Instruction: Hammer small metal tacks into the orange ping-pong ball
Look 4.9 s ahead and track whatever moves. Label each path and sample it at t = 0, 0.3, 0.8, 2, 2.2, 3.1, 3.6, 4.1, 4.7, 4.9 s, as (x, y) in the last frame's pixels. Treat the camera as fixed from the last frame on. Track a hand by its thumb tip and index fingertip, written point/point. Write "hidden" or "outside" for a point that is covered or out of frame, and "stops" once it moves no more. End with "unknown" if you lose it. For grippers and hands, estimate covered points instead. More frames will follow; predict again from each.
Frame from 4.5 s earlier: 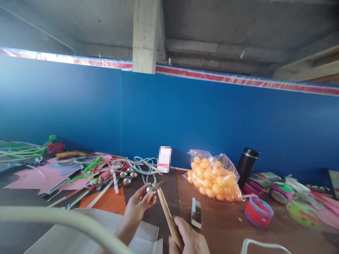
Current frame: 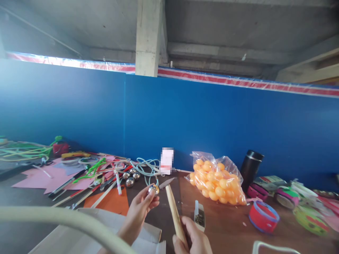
orange ping-pong ball with shiny metal cap: (154, 190) (154, 190) (159, 197) (161, 202) (161, 202) (162, 203) (162, 203) (170, 209) stops
small wooden-handled hammer: (175, 214) (175, 223) (175, 230) (176, 240) stops
small metal tack: hidden hidden hidden hidden hidden hidden (199, 204) (189, 209) (183, 214) (179, 215)
left hand: (153, 191)/(155, 185) (151, 191)/(155, 184) (155, 195)/(161, 189) (159, 198)/(164, 193) (159, 198)/(164, 194) (160, 199)/(165, 195) (161, 199)/(165, 195) (165, 203)/(172, 201) (168, 206)/(172, 201) (168, 207)/(173, 203)
right hand: (179, 237)/(176, 225) (180, 242)/(175, 236) (181, 233)/(180, 239) (201, 215)/(200, 218) (203, 213)/(201, 217) (203, 213)/(201, 218) (200, 202)/(201, 207) (191, 207)/(191, 215) (186, 209)/(186, 218) (182, 214)/(182, 216)

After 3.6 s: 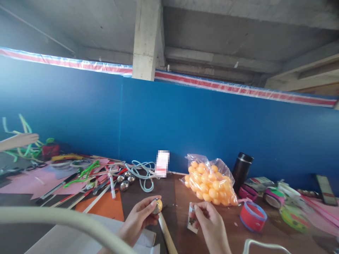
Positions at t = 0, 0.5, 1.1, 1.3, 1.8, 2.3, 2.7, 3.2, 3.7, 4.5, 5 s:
orange ping-pong ball with shiny metal cap: (157, 206) (164, 212) (165, 211) (166, 213) (167, 215) (167, 217) stops
small metal tack: (193, 206) (183, 210) (177, 215) (173, 217) (171, 220) stops
left hand: (156, 202)/(160, 198) (160, 206)/(167, 203) (162, 208)/(167, 203) (163, 209)/(168, 205) (164, 209)/(169, 211) (165, 210)/(170, 216) stops
right hand: (194, 204)/(194, 209) (185, 209)/(185, 217) (180, 211)/(180, 220) (176, 216)/(177, 218) (174, 220)/(174, 221) (175, 219)/(175, 221) (175, 220)/(175, 222) (174, 220)/(174, 224) stops

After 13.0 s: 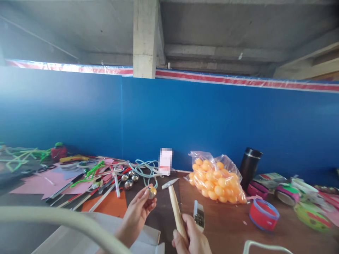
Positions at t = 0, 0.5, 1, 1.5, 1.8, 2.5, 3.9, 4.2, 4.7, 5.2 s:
orange ping-pong ball with shiny metal cap: (151, 192) (152, 193) (155, 195) (157, 198) (159, 201) (160, 202) (162, 204) (164, 207) (168, 210) (168, 214)
small wooden-handled hammer: (177, 213) (173, 223) (167, 235) (163, 245) stops
small white box of tacks: (199, 216) (199, 216) (199, 216) (195, 214) (193, 213) (191, 209) stops
small metal tack: hidden hidden hidden hidden hidden hidden (194, 205) (186, 208) (172, 214) (172, 215)
left hand: (149, 192)/(151, 186) (149, 192)/(151, 185) (151, 194)/(154, 186) (154, 196)/(157, 188) (156, 199)/(159, 191) (156, 200)/(161, 192) (159, 202)/(163, 195) (161, 203)/(166, 196) (165, 207)/(169, 202) (167, 210)/(171, 206)
right hand: (177, 228)/(177, 219) (179, 243)/(173, 227) (177, 237)/(176, 245) (206, 209)/(203, 212) (197, 211)/(195, 211) (199, 211)/(197, 214) (194, 205)/(195, 206) (186, 209)/(188, 208) (175, 214)/(176, 217) (175, 214)/(175, 216)

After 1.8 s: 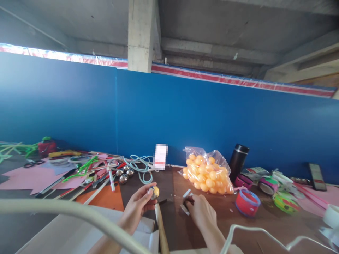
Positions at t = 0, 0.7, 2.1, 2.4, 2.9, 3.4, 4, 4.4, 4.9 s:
orange ping-pong ball with shiny metal cap: (155, 193) (156, 193) (158, 195) (160, 198) (163, 201) (163, 204) (164, 206) stops
small metal tack: hidden hidden (188, 196) (180, 198) (167, 204) (167, 205) stops
left hand: (152, 191)/(155, 184) (152, 192)/(156, 184) (155, 193)/(159, 188) (157, 195)/(161, 189) (161, 198)/(164, 194) (162, 200)/(166, 197) (163, 201)/(167, 200) stops
right hand: (190, 201)/(188, 202) (192, 201)/(190, 204) (188, 195)/(188, 197) (180, 199)/(182, 199) (170, 203)/(171, 206) (170, 204)/(170, 206) (170, 205)/(172, 211) stops

